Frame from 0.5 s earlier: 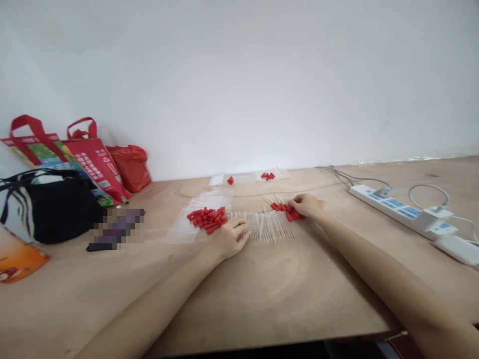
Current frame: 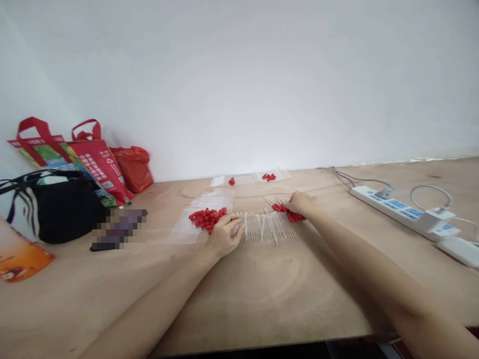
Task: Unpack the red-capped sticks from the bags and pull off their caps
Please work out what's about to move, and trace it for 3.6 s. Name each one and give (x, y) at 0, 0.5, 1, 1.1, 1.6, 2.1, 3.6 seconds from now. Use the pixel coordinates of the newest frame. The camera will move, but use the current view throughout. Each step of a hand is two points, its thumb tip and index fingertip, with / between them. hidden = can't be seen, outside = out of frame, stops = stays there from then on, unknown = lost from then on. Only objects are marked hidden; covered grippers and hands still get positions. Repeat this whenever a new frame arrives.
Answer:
clear plastic stick: hidden (257, 213) (249, 235) (248, 235) (248, 238) (234, 226) hidden
small red cap: hidden (274, 217) (262, 234) (261, 235) (263, 239) (288, 207) hidden
left hand: (243, 226)/(244, 222) (243, 227)/(245, 212) (249, 234)/(252, 234) (248, 235)/(251, 237) (248, 237)/(251, 240) (229, 228)/(234, 223) (254, 243)/(254, 226)
right hand: (285, 207)/(291, 210) (271, 217)/(272, 218) (263, 234)/(262, 231) (264, 235)/(263, 235) (268, 238)/(266, 240) (294, 209)/(287, 206) (279, 208)/(285, 209)

